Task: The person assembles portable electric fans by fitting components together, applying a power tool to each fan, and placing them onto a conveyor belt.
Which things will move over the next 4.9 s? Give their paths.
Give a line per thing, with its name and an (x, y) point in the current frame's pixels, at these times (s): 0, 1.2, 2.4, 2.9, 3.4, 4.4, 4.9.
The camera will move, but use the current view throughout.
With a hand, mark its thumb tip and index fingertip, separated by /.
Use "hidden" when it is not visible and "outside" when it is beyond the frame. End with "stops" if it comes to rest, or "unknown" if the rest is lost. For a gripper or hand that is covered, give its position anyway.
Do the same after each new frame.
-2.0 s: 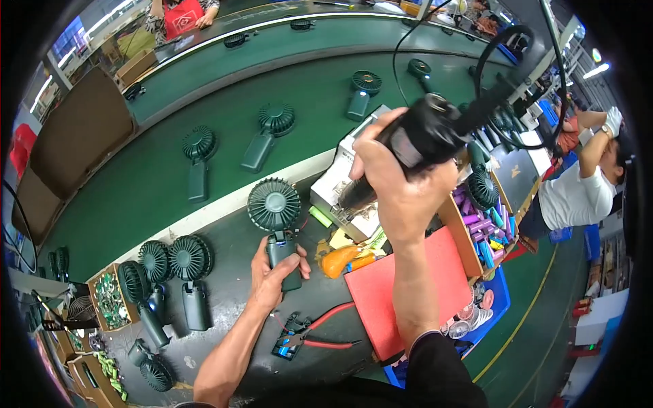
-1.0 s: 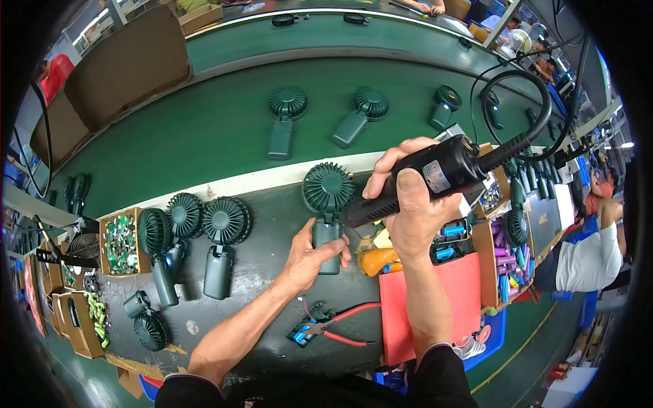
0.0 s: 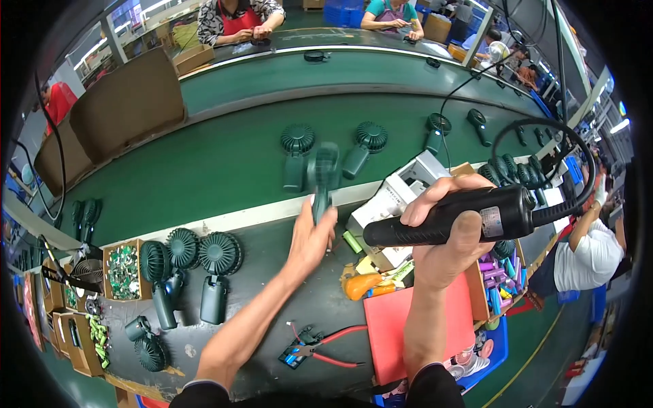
black corded electric screwdriver: (454, 217) (477, 209) (415, 206) (367, 233) (292, 228) (432, 185) (389, 213)
dark green handheld fan: (323, 182) (465, 134) stops
dark green handheld fan: (364, 148) (356, 127) (375, 121) stops
dark green handheld fan: (296, 155) (296, 155) (303, 249) (306, 249) (317, 297) (311, 247) (295, 249)
left hand: (330, 210)/(321, 200) (354, 154)/(334, 138) (318, 277)/(309, 259) (327, 282)/(323, 263) (308, 280)/(311, 274) (314, 276)/(310, 257) (316, 272)/(312, 261)
right hand: (467, 220)/(460, 172) (459, 192)/(481, 171) (435, 177)/(413, 161) (327, 237)/(360, 194) (258, 248)/(290, 204) (399, 179)/(414, 170) (382, 201)/(383, 171)

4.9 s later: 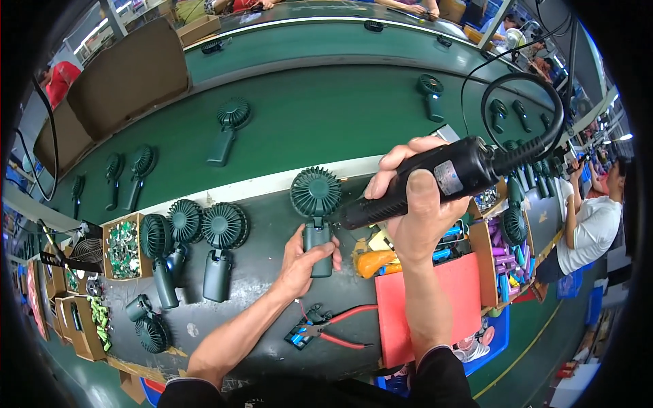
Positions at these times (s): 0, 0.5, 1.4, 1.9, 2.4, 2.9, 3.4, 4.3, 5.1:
black corded electric screwdriver: (423, 184) (406, 184) (389, 189) (498, 238) (417, 356) (428, 373) (506, 185) (418, 197) (412, 196)
dark green handheld fan: (317, 218) (314, 218) (334, 223) (397, 105) (448, 104) stops
dark green handheld fan: (229, 131) (229, 131) (229, 131) (229, 131) (290, 108) (304, 110) (338, 209) (319, 218) (336, 218)
left hand: (332, 245)/(328, 233) (332, 246)/(328, 232) (329, 253)/(328, 235) (354, 137)/(332, 112) (304, 133)/(287, 111) (303, 127)/(288, 129) (335, 240)/(326, 219) (341, 249)/(338, 234) (336, 254)/(327, 238)
right hand: (420, 170)/(417, 139) (378, 174)/(402, 145) (318, 203)/(343, 172) (457, 329)/(475, 186) outside/(308, 304) outside/(294, 323) (465, 182)/(493, 141) (431, 205)/(431, 144) (326, 202)/(359, 163)

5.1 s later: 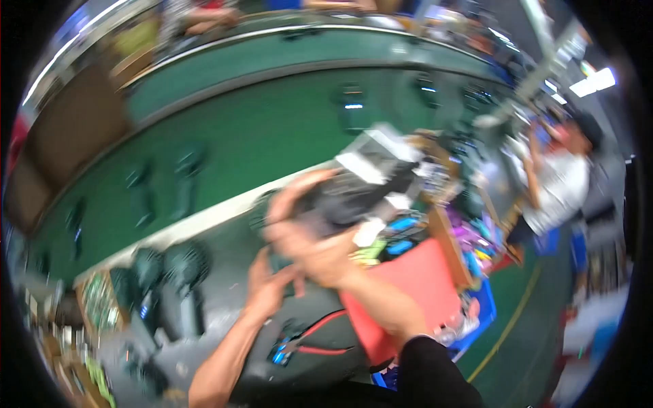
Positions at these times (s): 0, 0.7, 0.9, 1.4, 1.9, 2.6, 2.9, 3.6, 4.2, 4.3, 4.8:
black corded electric screwdriver: (342, 204) (365, 206) (418, 175) (358, 183) (333, 192) (319, 203) (398, 193) (419, 169) (378, 167) (374, 177) (337, 206)
dark green handheld fan: (276, 240) (285, 235) (272, 239) (255, 243) (250, 243) (241, 249) (270, 194) (327, 120) stops
dark green handheld fan: (187, 182) (187, 182) (187, 182) (187, 182) (187, 182) (187, 182) (187, 182) (261, 137) (240, 189) (266, 230) (261, 249)
left hand: (292, 270)/(281, 256) (286, 263)/(287, 256) (285, 264)/(279, 246) (287, 262)/(282, 246) (289, 261)/(284, 250) (288, 264)/(285, 249) (293, 221)/(284, 206) (263, 153)/(243, 149) (252, 207)/(235, 191) (281, 252)/(267, 230) (299, 271)/(291, 251)
right hand: (260, 229)/(284, 183) (286, 223)/(318, 179) (378, 161)/(395, 142) (338, 167)/(351, 141) (315, 185)/(323, 152) (279, 211)/(299, 177) (388, 190)/(404, 143) (375, 161)/(402, 143) (362, 143)/(363, 135) (371, 148)/(364, 132) (304, 208)/(330, 163)

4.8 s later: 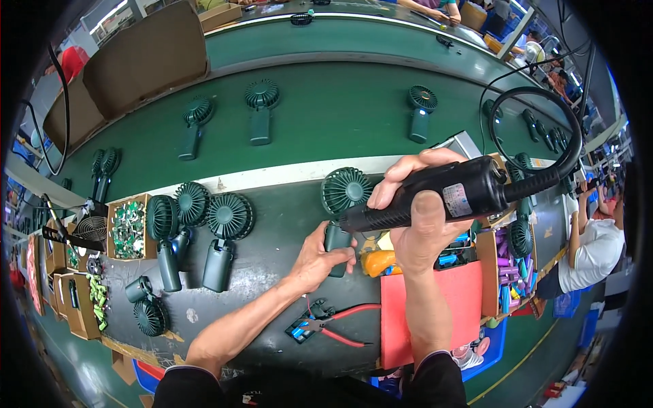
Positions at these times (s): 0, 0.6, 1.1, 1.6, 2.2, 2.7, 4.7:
black corded electric screwdriver: (428, 196) (429, 184) (428, 189) (427, 194) (415, 189) (390, 208) (434, 185)
left hand: (352, 253)/(350, 232) (352, 253)/(340, 222) (353, 256)/(339, 223) (353, 256)/(344, 226) (351, 252)/(348, 230) (346, 255)/(345, 238) (344, 243)/(341, 231)
right hand: (397, 188)/(433, 153) (440, 161)/(433, 141) unknown

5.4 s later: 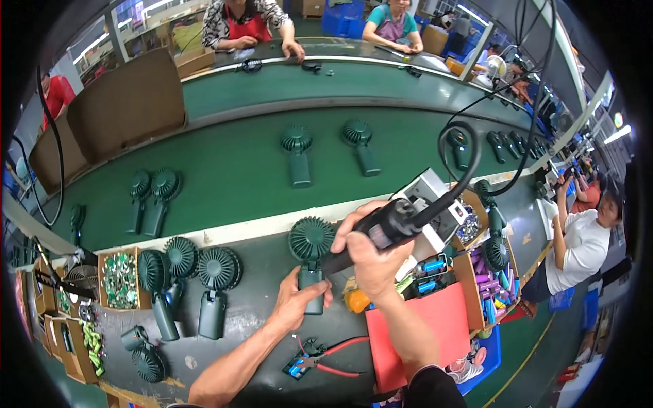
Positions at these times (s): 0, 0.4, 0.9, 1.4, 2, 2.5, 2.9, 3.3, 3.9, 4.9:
black corded electric screwdriver: (375, 233) (358, 234) (503, 233) (483, 203) (498, 219) (442, 200) (406, 230) (385, 251) (363, 257) (445, 203)
dark green handheld fan: (311, 262) (311, 262) (392, 142) (430, 142) stops
dark green handheld fan: (360, 145) (360, 145) (360, 145) (360, 134) (359, 117) (298, 256) (317, 262) stops
left hand: (327, 285)/(322, 275) (319, 286)/(318, 274) (385, 165)/(377, 152) (396, 162)/(393, 139) (377, 139)/(368, 135) (326, 288)/(316, 272) (329, 292)/(325, 281) (331, 295)/(328, 281) (327, 298)/(323, 284) (324, 291)/(318, 281)
right hand: (343, 233)/(362, 210) (311, 247)/(337, 218) (503, 225)/(497, 196) (478, 205)/(489, 188) (518, 218)/(495, 180) (420, 187)/(429, 180) (412, 214)/(417, 187) (387, 258)/(392, 203) (314, 263)/(337, 234) (423, 192)/(435, 185)

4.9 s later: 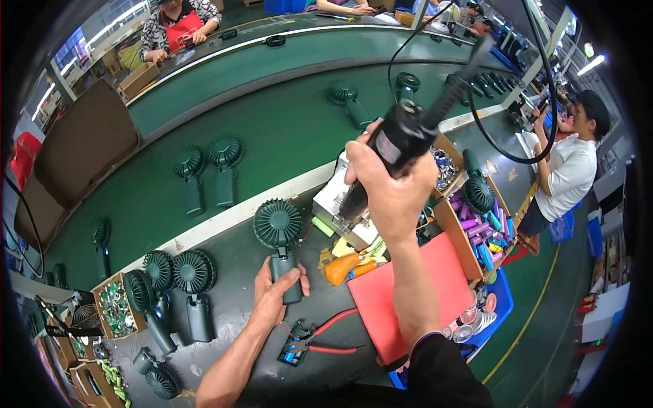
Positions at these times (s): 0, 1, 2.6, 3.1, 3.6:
black corded electric screwdriver: (391, 153) (327, 189) (326, 167) (444, 172) (397, 152)
dark green handheld fan: (282, 248) (263, 246) (275, 104) (348, 109) (348, 109)
dark green handheld fan: (191, 178) (191, 178) (191, 178) (301, 139) (290, 246)
left hand: (298, 272)/(292, 263) (297, 265)/(294, 256) (314, 145)/(303, 124) (297, 153)/(280, 143) (304, 270)/(291, 246)
right hand: (362, 146)/(375, 136) (292, 192)/(313, 159) (323, 192)/(358, 137) (409, 171)/(418, 144) (353, 153)/(377, 133)

